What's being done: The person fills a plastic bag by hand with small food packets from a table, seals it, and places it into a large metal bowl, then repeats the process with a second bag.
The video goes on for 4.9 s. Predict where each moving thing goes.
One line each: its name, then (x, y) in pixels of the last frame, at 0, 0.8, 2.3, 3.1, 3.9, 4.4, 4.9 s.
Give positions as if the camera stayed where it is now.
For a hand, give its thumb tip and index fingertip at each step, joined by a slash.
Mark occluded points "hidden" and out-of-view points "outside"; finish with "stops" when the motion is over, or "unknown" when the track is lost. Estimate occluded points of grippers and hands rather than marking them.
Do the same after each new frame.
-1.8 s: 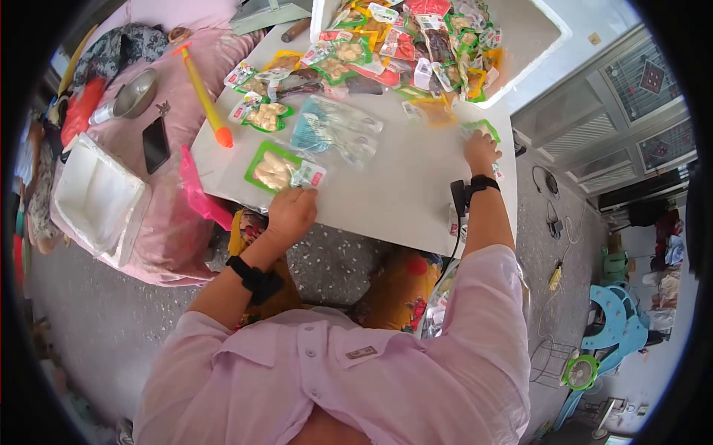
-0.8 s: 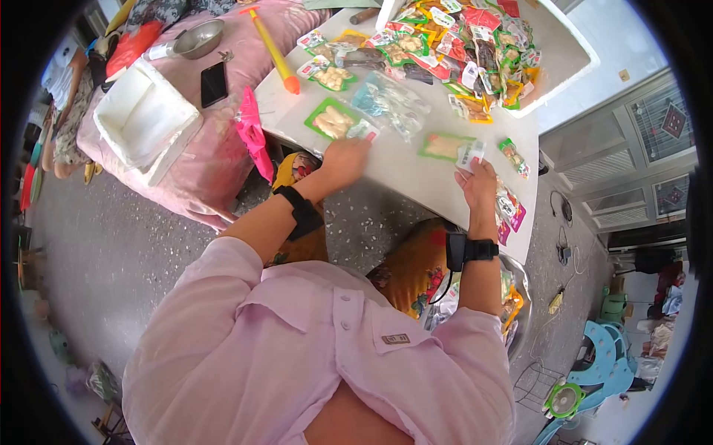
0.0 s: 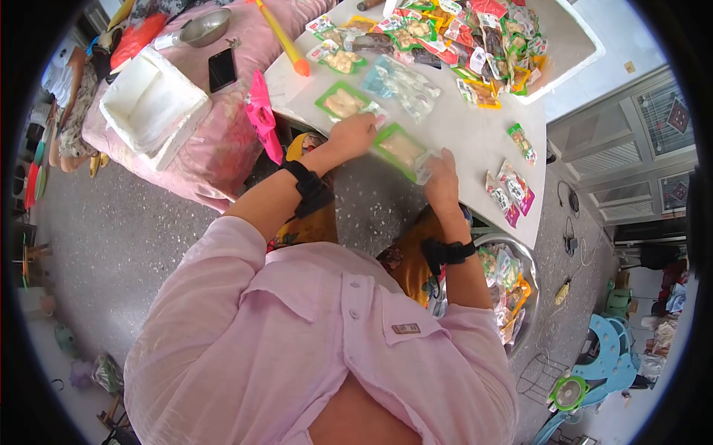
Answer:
green-edged food packet: (405, 152) (413, 152) (334, 108) (337, 101) (336, 114) stops
green-edged food packet: hidden hidden hidden hidden (456, 111) (393, 155) (401, 181)
left hand: (373, 128)/(371, 126) (376, 131)/(373, 129) (375, 134)/(376, 131) (376, 137)/(378, 130) (384, 139)/(386, 127) (393, 160)/(400, 145) (384, 177)/(396, 162)
right hand: (433, 171)/(429, 162) (425, 166)/(431, 155) (456, 102)/(457, 99) (462, 77)/(463, 77) (481, 121)/(479, 121) (400, 184)/(402, 173) (421, 188)/(418, 179)

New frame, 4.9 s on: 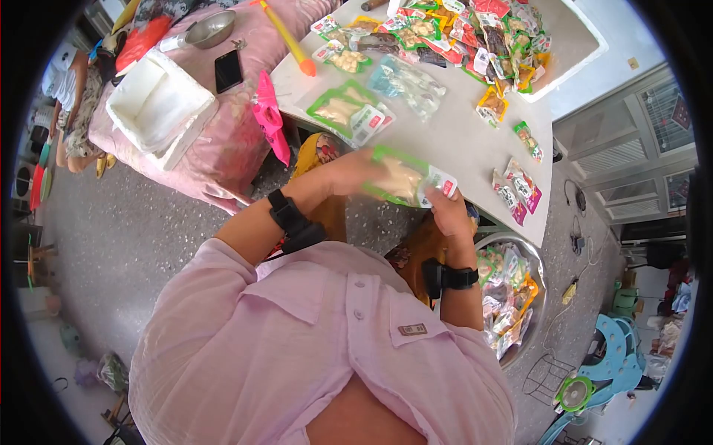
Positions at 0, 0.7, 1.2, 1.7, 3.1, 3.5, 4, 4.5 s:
clear plastic zip bag: (349, 113) (348, 109) (347, 109) (345, 109) (373, 90) (373, 125) (330, 190) (332, 215)
green-edged food packet: (408, 179) (426, 157) (407, 149) (366, 107) hidden hidden hidden hidden
left hand: (391, 175)/(403, 160) (379, 142)/(375, 128) (377, 131)/(373, 130) (381, 140)/(377, 136) (343, 80)/(340, 78) (349, 87)/(350, 86) (351, 145)/(355, 145) (350, 163)/(352, 162)
right hand: (428, 186)/(425, 177) (443, 171)/(445, 160) (423, 159)/(424, 147) (386, 137)/(382, 134) (418, 85)/(419, 82) (451, 103)/(449, 106) (427, 173)/(425, 161) (397, 195)/(402, 187)

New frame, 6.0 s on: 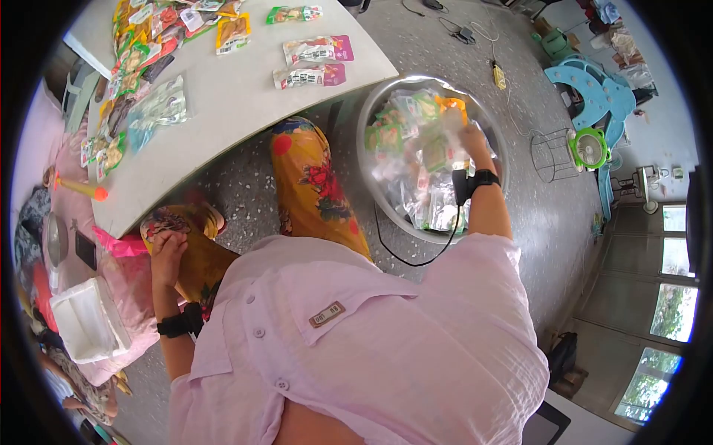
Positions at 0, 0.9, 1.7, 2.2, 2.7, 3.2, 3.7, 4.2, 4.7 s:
left hand: (173, 237)/(175, 234) (167, 247)/(168, 244) (143, 272)/(144, 267) (92, 316)/(90, 311) (90, 337)/(85, 326) (95, 348)/(88, 339) (95, 353)/(89, 343) (93, 365)/(88, 355) (96, 371)/(88, 361)
right hand: (459, 132)/(461, 134) (358, 134)/(357, 133) (247, 112)/(245, 107) unknown

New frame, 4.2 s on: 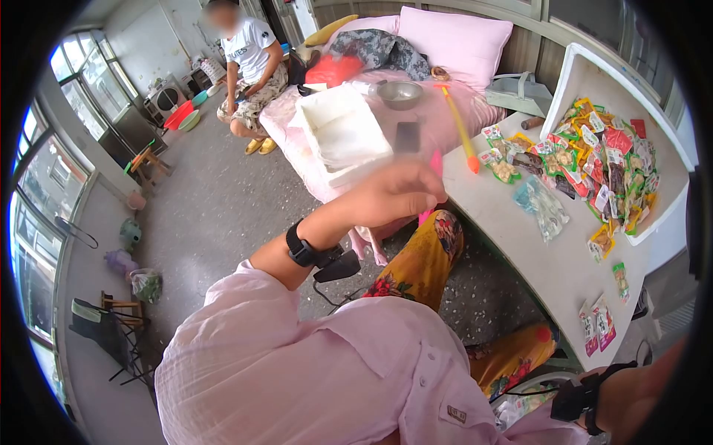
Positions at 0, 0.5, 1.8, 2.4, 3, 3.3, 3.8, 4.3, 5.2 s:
clear plastic zip bag: hidden hidden hidden (349, 138) (351, 137) (364, 133) (426, 227) (424, 235) (439, 224)
left hand: (431, 203)/(437, 197) (431, 208)/(439, 200) (432, 234)/(437, 230) (350, 151)/(349, 148) (346, 151)/(343, 151) (358, 149)/(353, 152) (426, 258)/(420, 257) (435, 262)/(430, 261) (430, 239)/(427, 232)

